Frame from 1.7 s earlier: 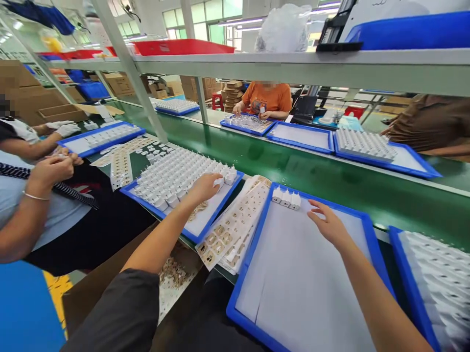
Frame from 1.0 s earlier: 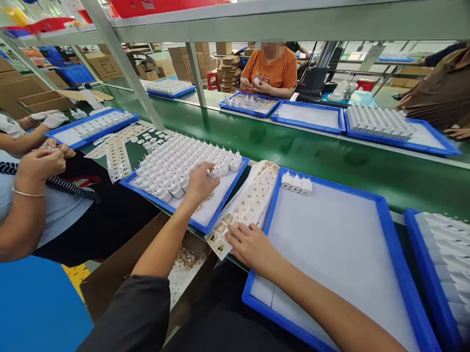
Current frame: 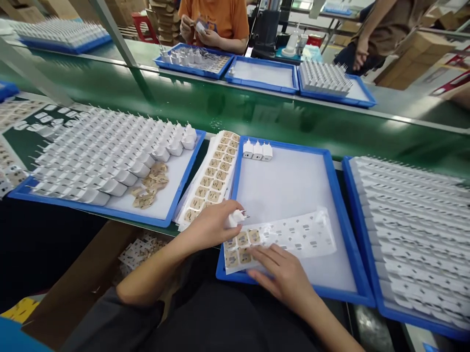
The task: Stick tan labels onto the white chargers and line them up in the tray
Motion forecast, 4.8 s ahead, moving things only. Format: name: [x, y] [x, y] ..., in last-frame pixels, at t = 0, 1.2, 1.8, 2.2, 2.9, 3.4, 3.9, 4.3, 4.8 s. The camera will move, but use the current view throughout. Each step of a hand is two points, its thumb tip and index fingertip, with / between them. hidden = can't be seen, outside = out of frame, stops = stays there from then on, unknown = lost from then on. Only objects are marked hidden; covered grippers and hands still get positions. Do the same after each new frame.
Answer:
white backing sheet of tan labels: [279, 241] [283, 254] [292, 244] stops
white charger: [236, 217] [251, 212] [233, 196] [260, 213] [260, 229] [264, 232] [264, 231] [262, 231] [265, 228]
tan label: [254, 237] hidden [268, 239] [259, 237] [268, 262] [272, 238] [269, 236] [266, 234] [264, 232]
left hand: [239, 224]/[242, 214] [259, 234]/[256, 219] [241, 187]/[240, 184] [258, 202]/[256, 202] [257, 243]/[252, 212] [262, 239]/[264, 223] [263, 238]/[268, 221] [260, 236]/[266, 221] [260, 237]/[259, 222]
right hand: [253, 266]/[249, 247] [267, 238]/[263, 237] [279, 235]/[279, 236] [262, 243]/[262, 243] [282, 255]/[282, 257] [285, 232]/[285, 234] [279, 231]/[282, 232] [274, 230]/[279, 231] [263, 239]/[267, 219]

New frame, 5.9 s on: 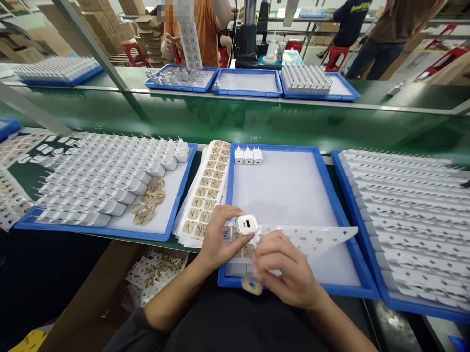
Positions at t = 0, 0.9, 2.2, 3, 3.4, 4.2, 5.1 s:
white backing sheet of tan labels: [286, 242] [286, 242] [286, 242] [281, 242] [285, 239] [273, 224] [273, 224]
white charger: [246, 225] [244, 174] [239, 173] stops
tan label: [253, 285] [273, 245] hidden hidden hidden hidden hidden
tan label: hidden [225, 232] [225, 232] [225, 232] [224, 226] hidden [250, 244]
left hand: [248, 233]/[243, 216] [246, 183]/[248, 178] [150, 180]/[158, 172] [223, 231]/[221, 231] [225, 227]/[223, 229] [198, 168]/[191, 158] [219, 209]/[220, 194]
right hand: [257, 265]/[253, 271] [280, 238]/[278, 240] [164, 194]/[161, 197] [232, 222]/[229, 222] [228, 224]/[222, 225] [246, 247]/[242, 252] [259, 236]/[259, 240]

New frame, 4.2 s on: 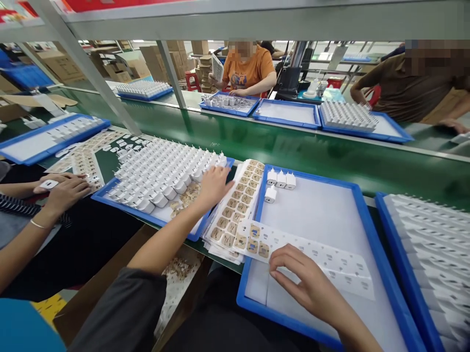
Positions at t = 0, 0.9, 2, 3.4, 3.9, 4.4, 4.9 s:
white charger: hidden [258, 227] [283, 254] [285, 251] [286, 253] [256, 250] [239, 219]
tan label: hidden [281, 269] [292, 258] [291, 261] [290, 258] hidden hidden
left hand: [234, 182]/[230, 172] [256, 225]/[255, 211] [286, 267]/[293, 244] [285, 260]/[299, 259] [288, 268]/[292, 249] [255, 263]/[255, 237] [240, 225]/[234, 203]
right hand: [276, 271]/[272, 275] [293, 263]/[293, 267] [306, 252]/[308, 253] [297, 253]/[302, 253] [300, 254]/[298, 252] [225, 198]/[226, 197] [248, 224]/[233, 208]

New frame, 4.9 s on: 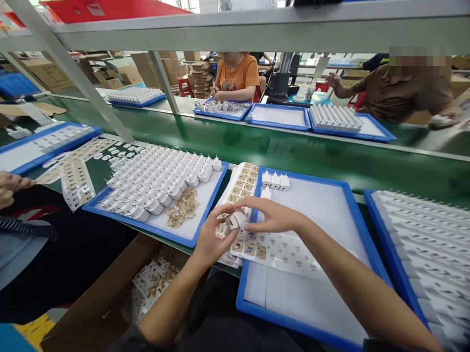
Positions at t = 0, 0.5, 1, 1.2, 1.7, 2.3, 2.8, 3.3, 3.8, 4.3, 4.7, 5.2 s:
white charger: [235, 222] [279, 202] [276, 200] stops
white charger: hidden hidden hidden hidden [213, 183] [248, 224] [251, 220] [281, 243] [279, 252] stops
tan label: hidden hidden [251, 233] [251, 233] hidden hidden [269, 248] [280, 268] [283, 259] [281, 259] [278, 258] [275, 255]
left hand: [236, 228]/[229, 207] [255, 228]/[255, 205] [213, 194]/[212, 183] [204, 176]/[197, 168] [216, 185]/[213, 178] [247, 222]/[248, 214] [248, 212]/[243, 209] [273, 251]/[276, 233] [282, 268]/[287, 241] [281, 271]/[287, 242] [282, 270]/[287, 244] [277, 265]/[281, 242]
right hand: [243, 227]/[228, 212] [286, 207]/[279, 200] [288, 205]/[279, 202] [286, 202]/[278, 199] [250, 235]/[245, 227] [259, 233]/[254, 236] [280, 244]/[277, 247] [294, 264]/[294, 267] [297, 253]/[297, 256] [294, 255]/[295, 258] [289, 251]/[292, 256] [284, 250]/[290, 240]

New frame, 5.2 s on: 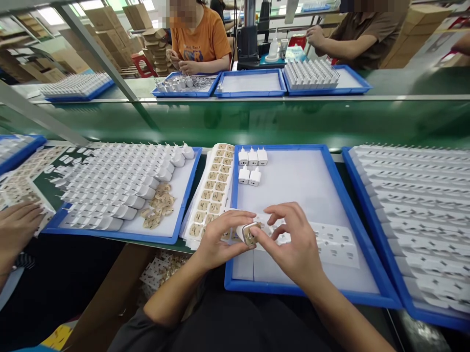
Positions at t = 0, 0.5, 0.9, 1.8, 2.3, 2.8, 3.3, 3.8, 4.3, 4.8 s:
white charger: [248, 233] [251, 234] [250, 234] [270, 188] [269, 179] stops
white charger: hidden hidden hidden hidden hidden hidden hidden [206, 207] [225, 218] [217, 211]
tan label: [251, 235] [254, 239] [254, 240] [291, 244] [293, 242] hidden hidden hidden hidden hidden
tan label: [236, 233] [236, 233] [236, 233] [236, 233] [236, 233] [236, 233] [236, 233] [240, 233] [245, 233] [251, 233]
left hand: [254, 244]/[254, 222] [257, 240]/[257, 231] [255, 239]/[257, 233] [263, 191]/[278, 184] [271, 187]/[277, 181] [191, 172]/[197, 170] [166, 175]/[161, 170] [213, 212]/[216, 205] [228, 226]/[234, 215] [222, 189]/[221, 194]
right hand: [258, 229]/[262, 218] [258, 233]/[259, 230] [260, 232]/[259, 231] [297, 236]/[296, 238] [301, 236]/[300, 240] [201, 200]/[201, 201] [210, 188]/[203, 192] [236, 234]/[228, 224] [236, 226]/[233, 230] [260, 226]/[259, 229]

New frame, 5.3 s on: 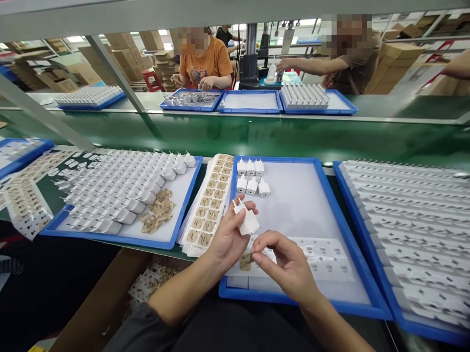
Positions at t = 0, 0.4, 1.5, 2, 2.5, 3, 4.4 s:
white charger: [247, 219] [249, 222] [250, 235] [250, 236] [249, 237] [252, 237] [242, 200]
tan label: [246, 261] [255, 254] [254, 240] [253, 239] [250, 240] [255, 245] [275, 249]
left hand: [245, 207]/[243, 198] [251, 222]/[241, 208] [246, 247]/[248, 228] [247, 246]/[250, 230] [245, 247]/[242, 232] [250, 248]/[249, 247] [236, 209]/[248, 210]
right hand: [254, 252]/[256, 254] [264, 247]/[265, 246] [263, 234]/[265, 234] [259, 235]/[262, 235] [254, 246]/[251, 228] [257, 237]/[257, 235] [282, 241]/[281, 244]

